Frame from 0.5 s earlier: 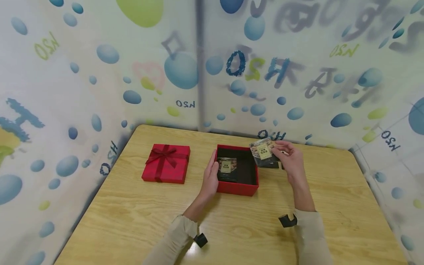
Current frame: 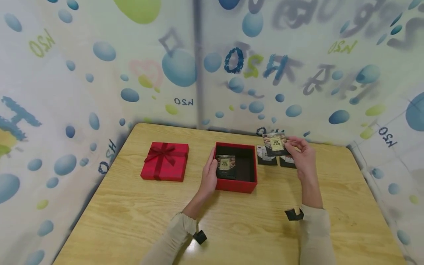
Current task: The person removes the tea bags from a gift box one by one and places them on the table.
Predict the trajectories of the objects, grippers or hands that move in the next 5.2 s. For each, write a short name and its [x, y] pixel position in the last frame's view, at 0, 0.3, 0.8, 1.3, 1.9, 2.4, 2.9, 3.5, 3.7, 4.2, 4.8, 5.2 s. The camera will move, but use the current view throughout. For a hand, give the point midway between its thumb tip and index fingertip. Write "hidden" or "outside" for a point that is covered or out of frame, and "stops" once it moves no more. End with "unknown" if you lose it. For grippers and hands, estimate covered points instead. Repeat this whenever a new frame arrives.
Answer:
tea bag with yellow-green label: [277, 144] [284, 144] [294, 147] [305, 152] [315, 158] [314, 159] stops
right hand: [282, 140] [289, 141] [300, 143] [312, 149] [321, 156] [320, 158] [320, 159] [318, 159] [317, 159] [316, 159] [318, 156] [315, 155]

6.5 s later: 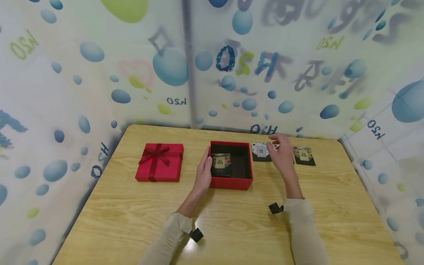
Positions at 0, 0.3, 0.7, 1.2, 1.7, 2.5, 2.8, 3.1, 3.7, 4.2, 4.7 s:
right hand: [265, 140] [250, 144] [239, 147] [228, 152] [220, 160] [219, 162] [218, 163] [220, 161] [220, 160] [219, 159] [218, 157]

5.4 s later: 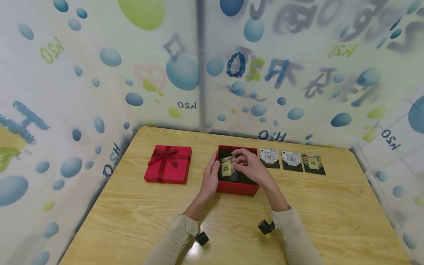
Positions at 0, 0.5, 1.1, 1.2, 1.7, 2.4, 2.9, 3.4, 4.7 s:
tea bag with yellow-green label: [227, 169] [230, 168] [239, 169] [242, 169] [254, 172] [260, 173] [269, 171] [275, 176] [273, 182]
right hand: [228, 160] [232, 159] [241, 158] [245, 158] [260, 160] [265, 162] [273, 159] [277, 163] [279, 173]

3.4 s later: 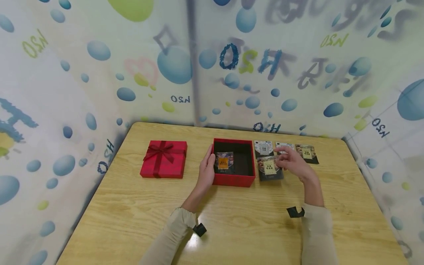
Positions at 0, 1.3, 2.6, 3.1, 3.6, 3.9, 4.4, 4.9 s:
tea bag with yellow-green label: [269, 168] [266, 173] [260, 174] stops
right hand: [272, 155] [274, 165] [250, 153] [240, 151] [224, 158] [224, 160] [224, 159] [225, 156]

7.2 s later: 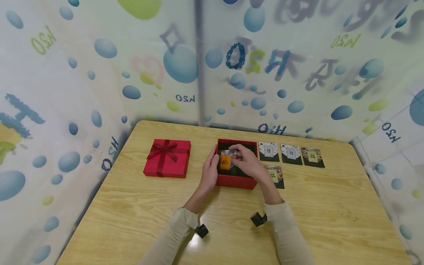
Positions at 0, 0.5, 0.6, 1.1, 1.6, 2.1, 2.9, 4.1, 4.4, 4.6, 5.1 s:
tea bag with orange label: [226, 162] [228, 160] [228, 159] [230, 159] [234, 157] [252, 159] [288, 164] [298, 178] stops
right hand: [226, 155] [229, 152] [229, 151] [231, 149] [236, 148] [254, 149] [290, 153] [302, 169] [304, 170] stops

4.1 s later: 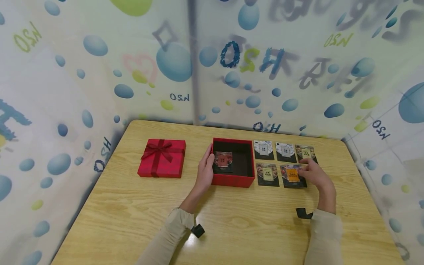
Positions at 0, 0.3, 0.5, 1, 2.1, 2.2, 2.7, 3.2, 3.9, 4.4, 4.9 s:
right hand: [296, 167] [298, 168] [298, 169] [300, 168] [264, 156] [258, 156] [244, 155] [227, 155] [224, 156] [222, 157] [221, 156]

